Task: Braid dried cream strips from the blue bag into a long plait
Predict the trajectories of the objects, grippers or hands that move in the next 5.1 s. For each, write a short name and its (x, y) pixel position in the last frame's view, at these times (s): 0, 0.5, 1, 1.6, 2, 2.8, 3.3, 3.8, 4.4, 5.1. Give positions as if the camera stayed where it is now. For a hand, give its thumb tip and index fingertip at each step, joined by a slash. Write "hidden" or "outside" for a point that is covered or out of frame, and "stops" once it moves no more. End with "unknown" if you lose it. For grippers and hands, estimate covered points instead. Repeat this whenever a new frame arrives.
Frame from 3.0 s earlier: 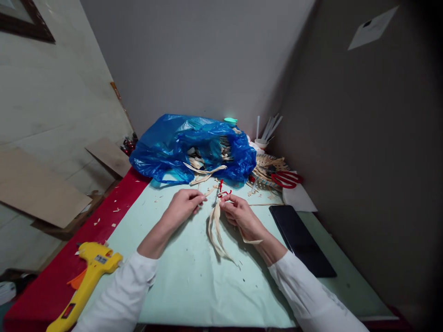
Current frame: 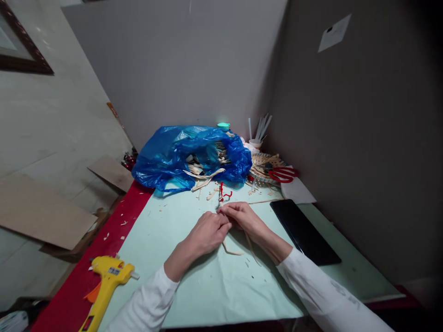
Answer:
yellow hot glue gun: (108, 279) (108, 279) (108, 279) (106, 282) (122, 240) (137, 215) stops
left hand: (229, 224)/(225, 239) (224, 210)/(225, 209) (220, 222)/(221, 214) (96, 304)/(93, 302) (117, 250)/(119, 244) (225, 209)/(226, 211) (224, 212)/(220, 213) (223, 214)/(222, 219) (222, 214)/(220, 214) (229, 230)/(229, 240)
right hand: (221, 207)/(218, 216) (218, 211)/(225, 218) (218, 214)/(226, 222) (215, 215)/(225, 225) (216, 215)/(224, 224) (218, 209)/(225, 221) (222, 211)/(228, 222) (228, 222)/(225, 224) (221, 211)/(222, 221) (223, 215)/(223, 225)

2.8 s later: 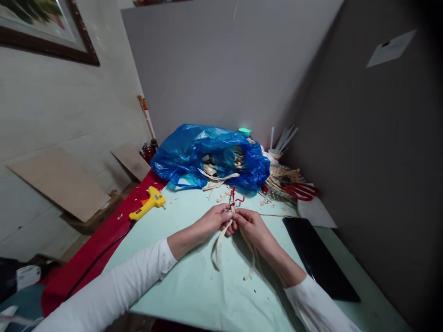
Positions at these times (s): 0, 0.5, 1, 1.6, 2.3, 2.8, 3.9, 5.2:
left hand: (238, 214)/(238, 216) (236, 217)/(232, 217) (234, 219)/(232, 224) (234, 218)/(232, 219) (239, 236)/(238, 247) (240, 216)/(236, 222) (237, 222)/(234, 226) (239, 218)/(237, 224)
right hand: (230, 212)/(235, 227) (234, 216)/(239, 228) (238, 229)/(234, 229) (233, 216)/(232, 226) (235, 220)/(233, 230) (234, 217)/(237, 231) (236, 217)/(233, 226) (232, 221)/(232, 233)

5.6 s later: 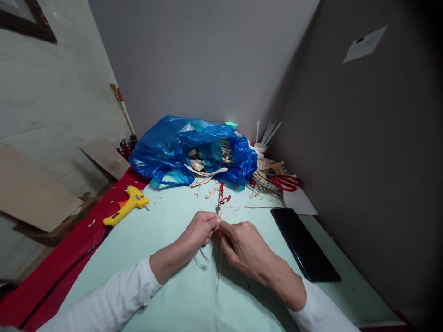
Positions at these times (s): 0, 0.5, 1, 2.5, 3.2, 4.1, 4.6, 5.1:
wide dried corn husk: (207, 174) (207, 174) (207, 174) (207, 174) (207, 174) (207, 174) (205, 173) (202, 166)
left hand: (226, 218)/(219, 230) (229, 222)/(224, 232) (225, 224)/(223, 228) (226, 223)/(226, 227) (228, 223)/(224, 229) (226, 226)/(227, 231) stops
right hand: (225, 233)/(224, 238) (229, 217)/(229, 226) (224, 217)/(231, 231) (224, 246)/(221, 248) (225, 216)/(228, 223) (223, 198)/(223, 205) (221, 173)/(218, 173) (210, 169)/(211, 166)

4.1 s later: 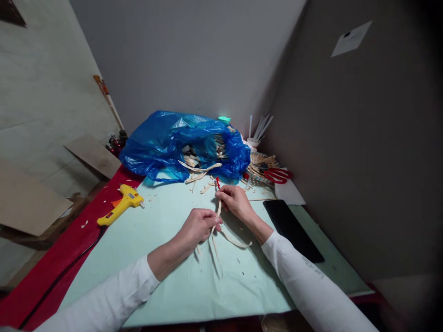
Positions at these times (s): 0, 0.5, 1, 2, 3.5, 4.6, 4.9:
wide dried corn husk: (201, 170) (198, 169) (195, 161) (219, 208) (227, 225) (228, 222) (284, 181)
right hand: (218, 193)/(218, 200) (215, 169)/(212, 169) (204, 165)/(205, 162) (220, 219)/(228, 226) (222, 218)/(224, 220) (224, 218)/(230, 220) (283, 183)/(292, 193)

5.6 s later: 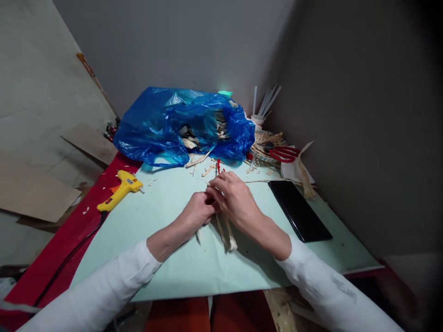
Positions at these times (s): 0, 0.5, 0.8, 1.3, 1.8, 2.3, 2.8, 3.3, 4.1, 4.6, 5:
cream braid with red tie: (216, 205) (221, 199) (221, 200) (220, 201) (221, 201) (221, 201) (222, 200) (225, 199) (224, 197) (223, 200) (221, 196)
left hand: (226, 208)/(218, 207) (226, 199)/(230, 201) (226, 200)/(226, 198) (224, 201)/(222, 200) (228, 204)/(224, 203) (226, 203)/(221, 205) (223, 203)/(225, 211) (229, 212)/(230, 219) (230, 198)/(227, 206) (226, 206)/(223, 210) (219, 209)/(221, 210)
right hand: (210, 189)/(208, 193) (237, 186)/(236, 198) (228, 195)/(229, 213) (231, 211)/(227, 216) (234, 211)/(234, 214) (227, 206)/(226, 214) (226, 201)/(226, 208) (227, 202)/(229, 209) (226, 197)/(228, 207) (234, 212)/(223, 201) (234, 218)/(222, 213)

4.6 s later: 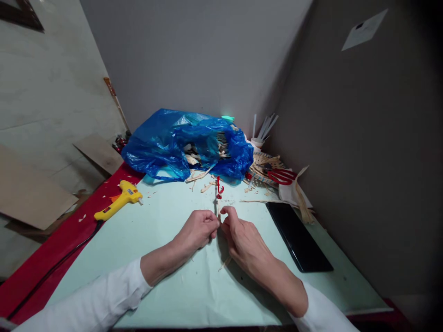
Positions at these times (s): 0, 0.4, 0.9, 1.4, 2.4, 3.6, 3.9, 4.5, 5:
left hand: (221, 224)/(218, 228) (215, 227)/(217, 228) (219, 220)/(213, 220) (222, 224)/(219, 218) (222, 217)/(221, 224) (222, 221)/(224, 230) (221, 222)/(222, 231) (224, 223)/(224, 230) (224, 226)/(221, 223)
right hand: (230, 231)/(220, 219) (230, 238)/(217, 232) (221, 223)/(220, 218) (218, 220)/(225, 237) (220, 219)/(225, 237) (226, 247)/(224, 251) (234, 237)/(245, 246) (228, 219)/(223, 222) (222, 220)/(228, 243)

